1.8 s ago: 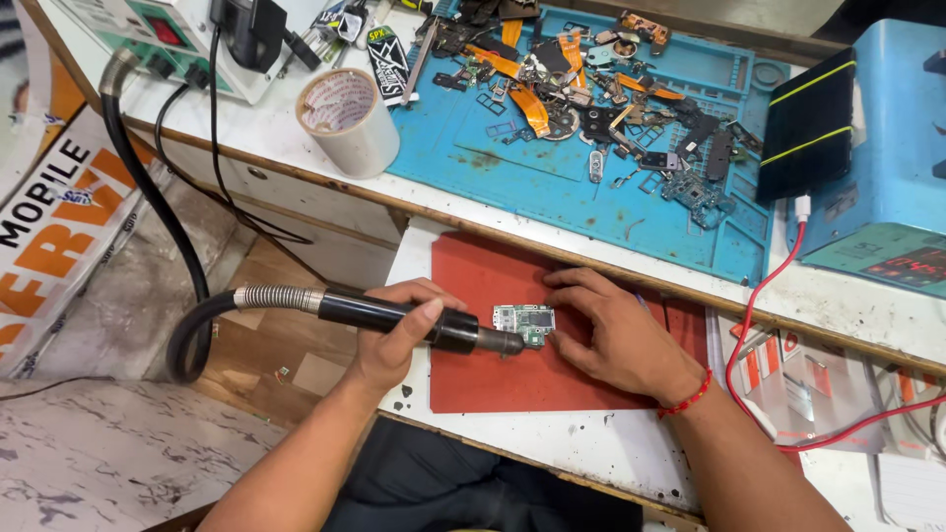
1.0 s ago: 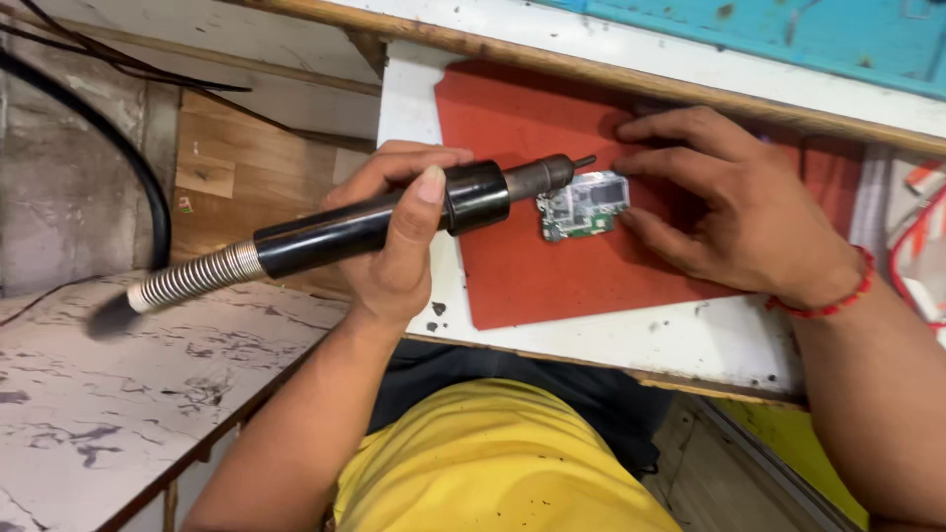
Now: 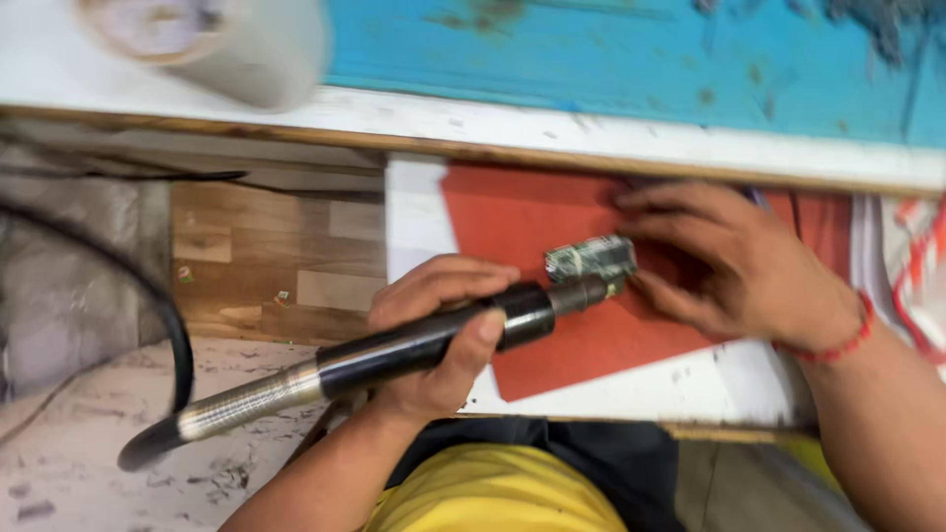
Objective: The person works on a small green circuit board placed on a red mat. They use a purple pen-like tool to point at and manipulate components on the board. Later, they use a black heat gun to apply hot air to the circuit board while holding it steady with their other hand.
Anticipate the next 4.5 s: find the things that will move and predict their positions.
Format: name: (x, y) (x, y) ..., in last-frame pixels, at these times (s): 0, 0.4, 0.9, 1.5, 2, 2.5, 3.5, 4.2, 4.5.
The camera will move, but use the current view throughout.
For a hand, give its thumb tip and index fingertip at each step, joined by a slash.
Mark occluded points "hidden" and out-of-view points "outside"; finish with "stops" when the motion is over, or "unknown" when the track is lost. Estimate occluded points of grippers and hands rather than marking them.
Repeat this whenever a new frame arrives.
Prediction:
left hand: (498, 318)/(499, 286) (498, 325)/(502, 289) (480, 271)/(479, 243) (467, 300)/(473, 269) (452, 268)/(457, 237) (484, 298)/(492, 264) (508, 318)/(508, 283) (524, 318)/(519, 280) (488, 283)/(489, 251)
right hand: (636, 279)/(622, 224) (648, 276)/(637, 226) (647, 278)/(633, 225) (650, 275)/(636, 225) (648, 273)/(632, 223) (649, 276)/(633, 222) (649, 274)/(632, 224) (651, 271)/(633, 224) (659, 272)/(643, 222)

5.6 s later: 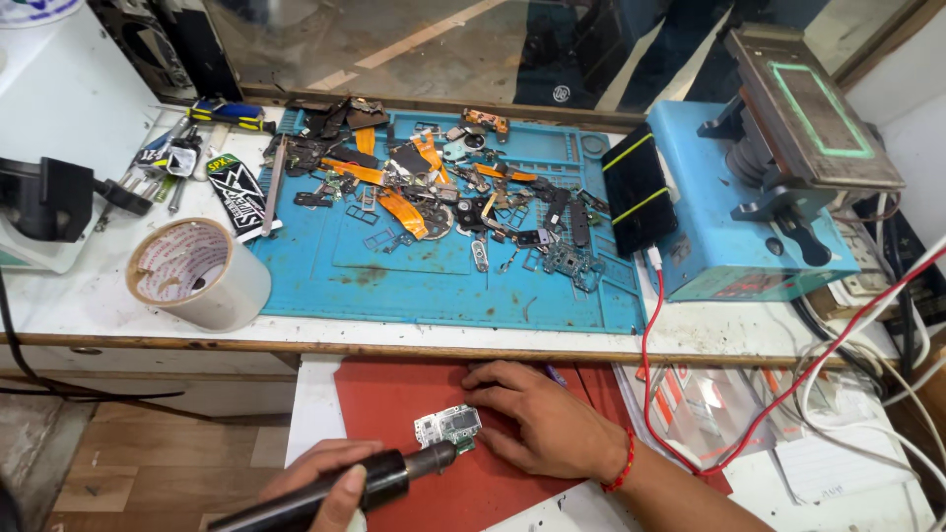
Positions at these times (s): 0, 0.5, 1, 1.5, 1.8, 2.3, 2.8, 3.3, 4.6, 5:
left hand: (356, 471)/(368, 452) (356, 476)/(367, 452) (351, 460)/(360, 440) (331, 449)/(340, 432) (355, 453)/(363, 437) (363, 483)/(369, 461) (357, 453)/(362, 436) (346, 446)/(352, 427) (363, 475)/(361, 451) (364, 471)/(371, 447)

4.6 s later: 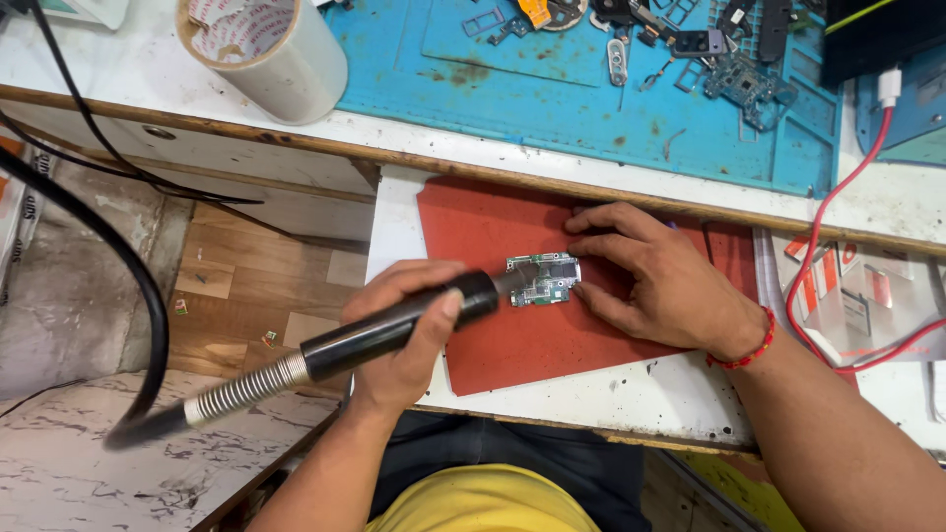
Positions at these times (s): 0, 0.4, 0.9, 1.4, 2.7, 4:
left hand: (454, 300)/(452, 274) (456, 296)/(462, 272) (463, 305)/(469, 280) (469, 313)/(469, 285) (433, 272)/(436, 250) (473, 306)/(475, 280)

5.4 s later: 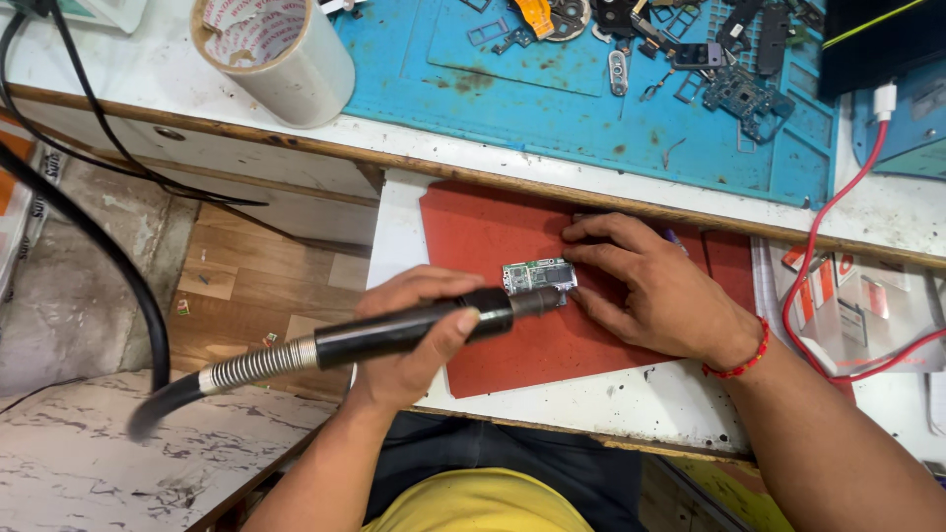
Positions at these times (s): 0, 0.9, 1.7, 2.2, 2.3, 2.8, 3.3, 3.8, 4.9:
left hand: (473, 318)/(471, 289) (450, 294)/(452, 271) (475, 325)/(474, 295) (473, 316)/(471, 290) (452, 280)/(451, 263) (436, 267)/(436, 248) (432, 266)/(433, 252) (451, 276)/(450, 258) (445, 297)/(448, 279)

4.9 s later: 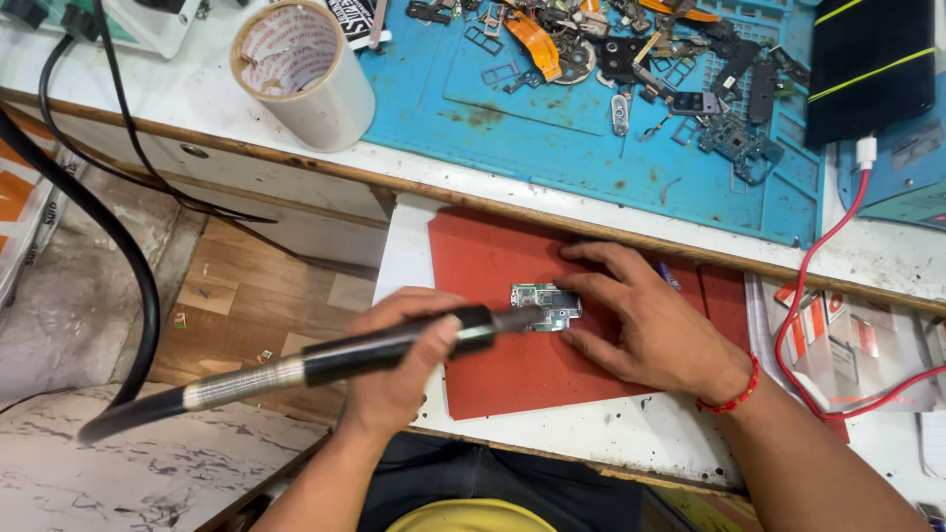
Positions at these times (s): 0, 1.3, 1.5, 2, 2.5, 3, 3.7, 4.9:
small green circuit board: (545, 307) (548, 316) (546, 318) (542, 316) (540, 314) (534, 310) (521, 319) (524, 319)
left hand: (452, 326)/(454, 308) (420, 362)/(421, 334) (396, 344)/(400, 320) (426, 368)/(424, 335) (437, 375)/(432, 341) (453, 378)/(445, 343) (454, 363)/(446, 329) (471, 373)/(461, 335)

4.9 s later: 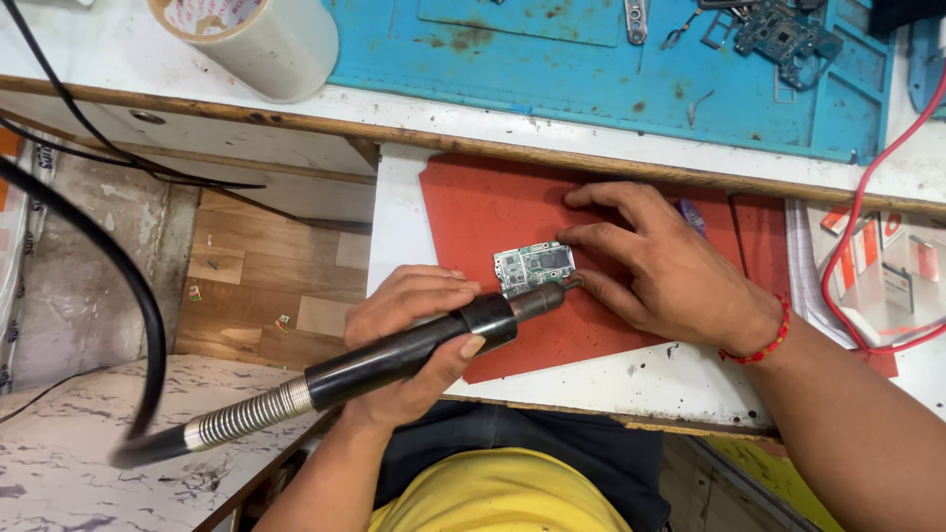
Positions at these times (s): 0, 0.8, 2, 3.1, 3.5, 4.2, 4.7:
small green circuit board: (535, 269) (539, 255) (538, 264) (558, 255) stops
left hand: (478, 338)/(464, 296) (434, 291)/(427, 266) (457, 299)/(438, 268) (463, 319)/(453, 287) (451, 319)/(445, 289) (427, 303)/(420, 270) (439, 303)/(430, 278)

